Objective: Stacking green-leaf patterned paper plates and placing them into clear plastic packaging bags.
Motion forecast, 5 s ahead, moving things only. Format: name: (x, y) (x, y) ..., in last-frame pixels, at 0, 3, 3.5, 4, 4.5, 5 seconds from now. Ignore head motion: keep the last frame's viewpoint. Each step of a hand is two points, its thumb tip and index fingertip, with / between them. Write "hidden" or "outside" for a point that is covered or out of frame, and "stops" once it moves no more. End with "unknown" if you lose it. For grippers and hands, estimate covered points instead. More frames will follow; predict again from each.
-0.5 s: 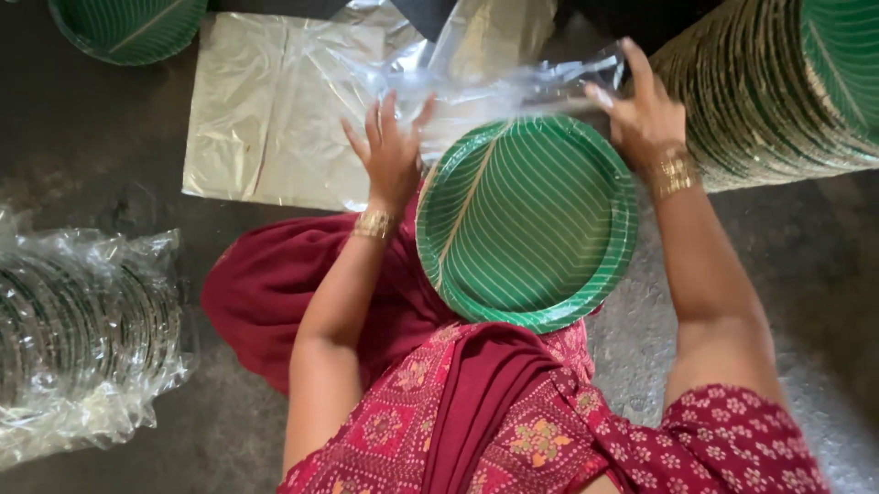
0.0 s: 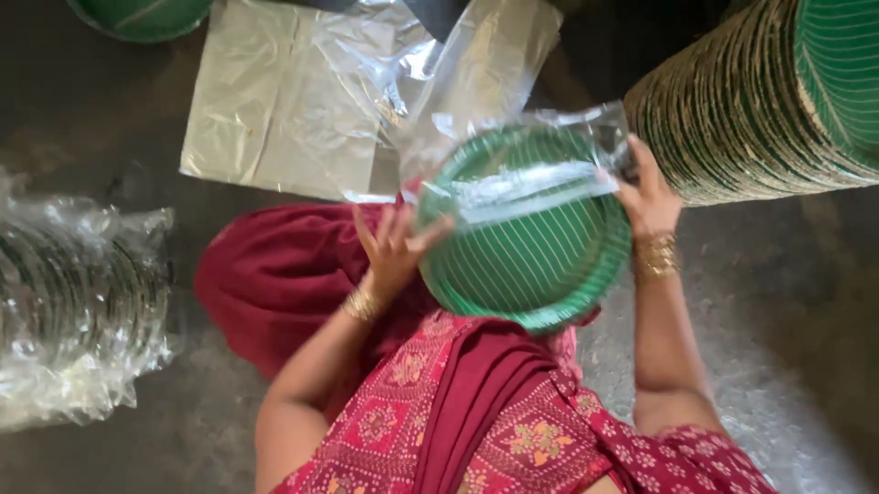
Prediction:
left hand: (427, 216)/(442, 210) outside (41, 422)/(1, 320) (122, 377)/(107, 278) (440, 330)/(384, 258) (411, 335)/(351, 275)

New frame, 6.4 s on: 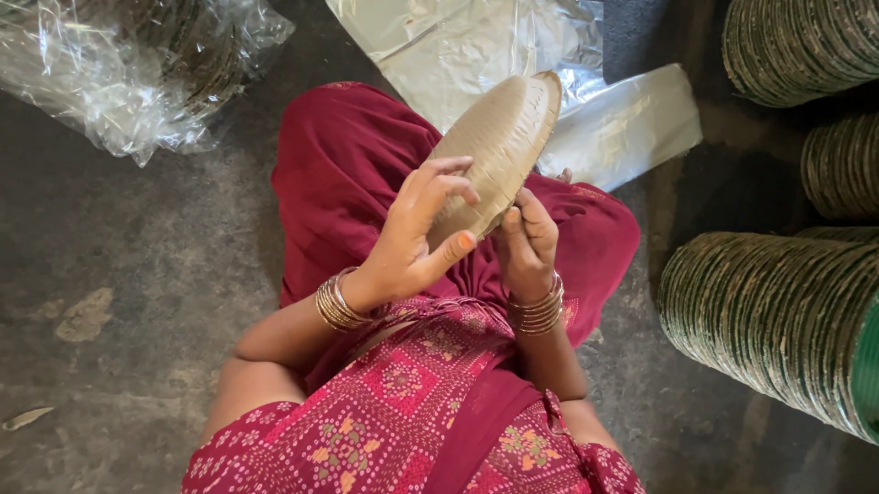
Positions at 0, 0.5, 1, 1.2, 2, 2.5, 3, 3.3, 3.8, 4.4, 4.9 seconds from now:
bunch of green leaf-pattern paper plates: (494, 154) (496, 154) (493, 166) (493, 165) (593, 152) (633, 199) (580, 261) (546, 224) (542, 203) (685, 184) (675, 200)
green leaf-pattern paper plate: hidden hidden hidden hidden hidden hidden hidden hidden hidden (636, 210) (634, 235)
left hand: (480, 244)/(472, 195) (467, 216)/(457, 192) (472, 239)/(472, 228) (468, 235)/(467, 227) (499, 230)/(511, 168) (518, 252)/(533, 216) (282, 9)/outside (471, 179)/(480, 148) (486, 177)/(478, 99) (599, 319)/(599, 232) (591, 312)/(606, 244)
right hand: (512, 211)/(496, 182) (492, 215)/(484, 191) (528, 206)/(507, 188) (523, 207)/(501, 186) (516, 240)/(520, 230) (512, 255)/(534, 245) (503, 340)/(506, 317) (579, 368)/(589, 364) (830, 381)/(838, 375) (573, 303)/(586, 287) (562, 297)/(573, 274)

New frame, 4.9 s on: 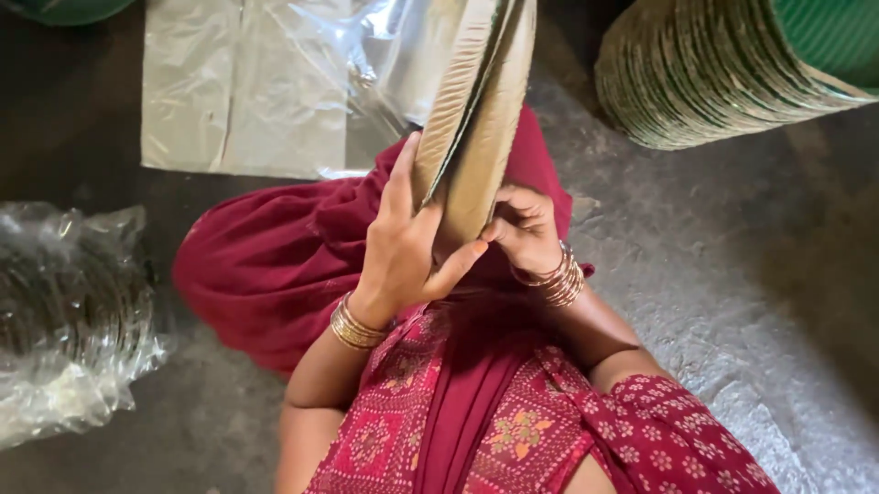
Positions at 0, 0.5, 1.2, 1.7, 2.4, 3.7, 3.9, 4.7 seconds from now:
bunch of green leaf-pattern paper plates: (456, 96) (461, 97) (503, 106) (480, 90) (335, 134) (340, 144) stops
green leaf-pattern paper plate: (494, 123) (556, 106) (598, 148) (583, 159) (632, 237) (640, 261) stops
left hand: (482, 240)/(446, 178) (489, 226)/(455, 171) (467, 213)/(453, 190) (449, 198)/(441, 181) (290, 191)/(265, 164) (295, 199)/(250, 168) stops
right hand: (487, 226)/(480, 200) (496, 235)/(490, 221) (492, 222)/(498, 206) (492, 214)/(489, 204) (573, 273)/(571, 263) (840, 61)/(840, 58) (820, 70)/(834, 57) (799, 79)/(830, 50)

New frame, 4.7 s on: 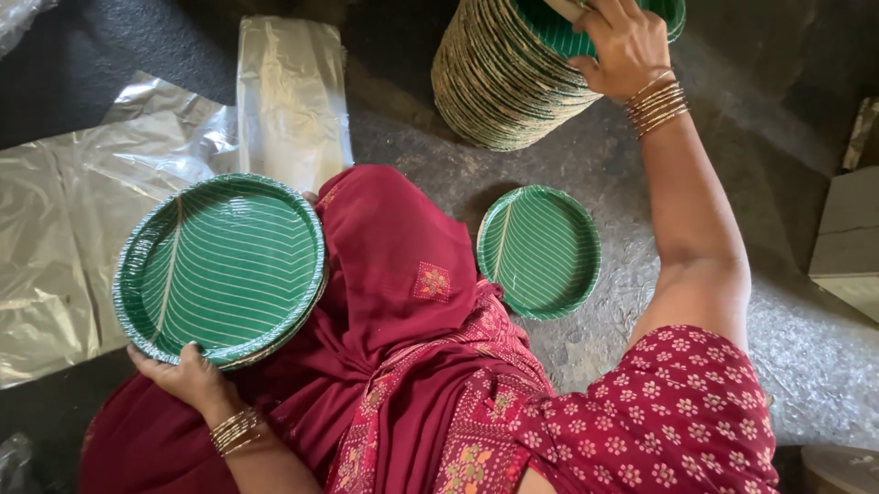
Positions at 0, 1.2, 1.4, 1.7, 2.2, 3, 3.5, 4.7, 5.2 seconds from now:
bunch of green leaf-pattern paper plates: (220, 270) (210, 249) (266, 226) (305, 241) (311, 249) (310, 257) (312, 256) (359, 220) (378, 225)
left hand: (194, 345)/(132, 340) (198, 346)/(163, 318) (226, 323)/(194, 293) (255, 324)/(228, 293) (264, 328)/(241, 297) (265, 336)/(241, 308) (260, 332)/(248, 303) (317, 284)/(288, 255) (330, 283)/(258, 250)
right hand: (578, 61)/(586, 34) (569, 70)/(564, 66) (559, 66)/(555, 38) (569, 52)/(582, 14) (591, 34)/(577, 35) (575, 55)/(572, 34) (583, 36)/(575, 30) (447, 138)/(459, 130) (466, 186)/(468, 140)

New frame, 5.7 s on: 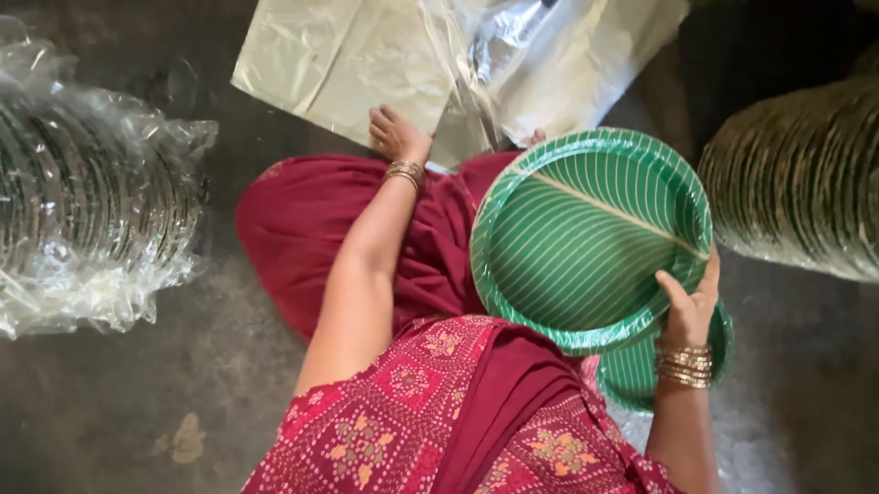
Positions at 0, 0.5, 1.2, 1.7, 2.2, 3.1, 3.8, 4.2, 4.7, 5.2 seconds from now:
bunch of green leaf-pattern paper plates: (592, 240) (585, 236) (574, 238) (569, 237) (657, 266) stops
clear plastic bag: hidden (390, 60) (386, 76) (365, 68) (563, 139) (599, 203) (586, 204) (526, 209) (506, 195) (490, 199)
crumpled clear plastic bag: hidden hidden (360, 89) (347, 74) (484, 142) (456, 188) (377, 104) (213, 1) (290, 69) (290, 69)
left hand: (436, 126)/(388, 97) (432, 125)/(426, 76) (450, 132)/(444, 117) (411, 97)/(409, 95) (527, 248)/(537, 247) (566, 278)/(567, 226) (316, 105)/(319, 104) (311, 68)/(324, 36) (573, 341)/(588, 268) (503, 273)/(533, 250)
right hand: (659, 275)/(702, 234) (656, 269)/(696, 232) (643, 269)/(684, 236) (640, 265)/(690, 232) (588, 243)/(572, 219) (566, 255)/(567, 242) (660, 238)/(639, 241) (601, 254)/(606, 256) (603, 239)/(606, 236) (579, 250)/(568, 253)

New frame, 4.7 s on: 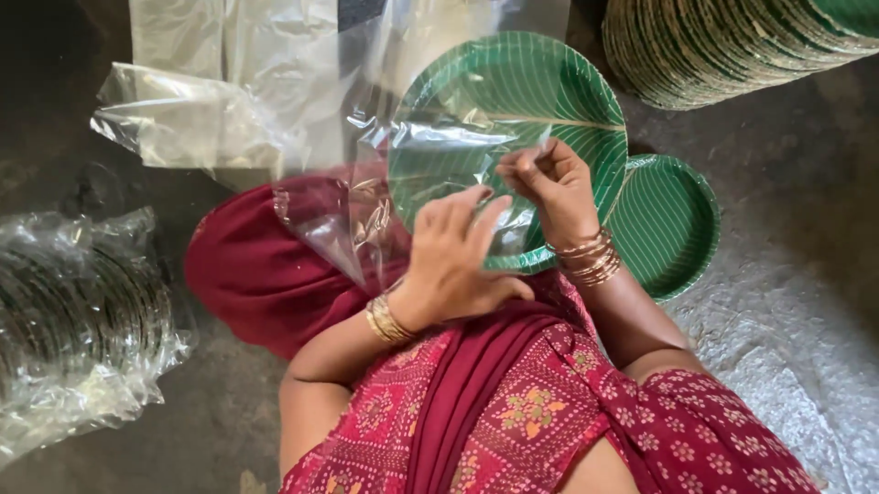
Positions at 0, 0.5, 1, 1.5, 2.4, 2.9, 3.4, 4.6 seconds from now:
bunch of green leaf-pattern paper plates: (508, 151) (508, 151) (508, 151) (508, 151) (508, 151) (508, 151) (508, 151) (463, 186)
clear plastic bag: (419, 158) (405, 167) (409, 170) (380, 158) (418, 196) (365, 179) (438, 48) (454, 123)
left hand: (519, 268)/(500, 194) (443, 232)/(459, 199) (466, 237)/(459, 192) (356, 171)/(356, 172) (343, 175)/(339, 187) (386, 189)/(382, 179) (331, 100)/(326, 102) (380, 207)/(397, 196)
right hand: (525, 162)/(527, 158) (513, 182)/(506, 189) (501, 198)/(513, 192) (556, 169)/(567, 197) (528, 163)/(546, 149) (452, 157)/(445, 144) (515, 57)/(503, 45) (565, 103)/(589, 63)

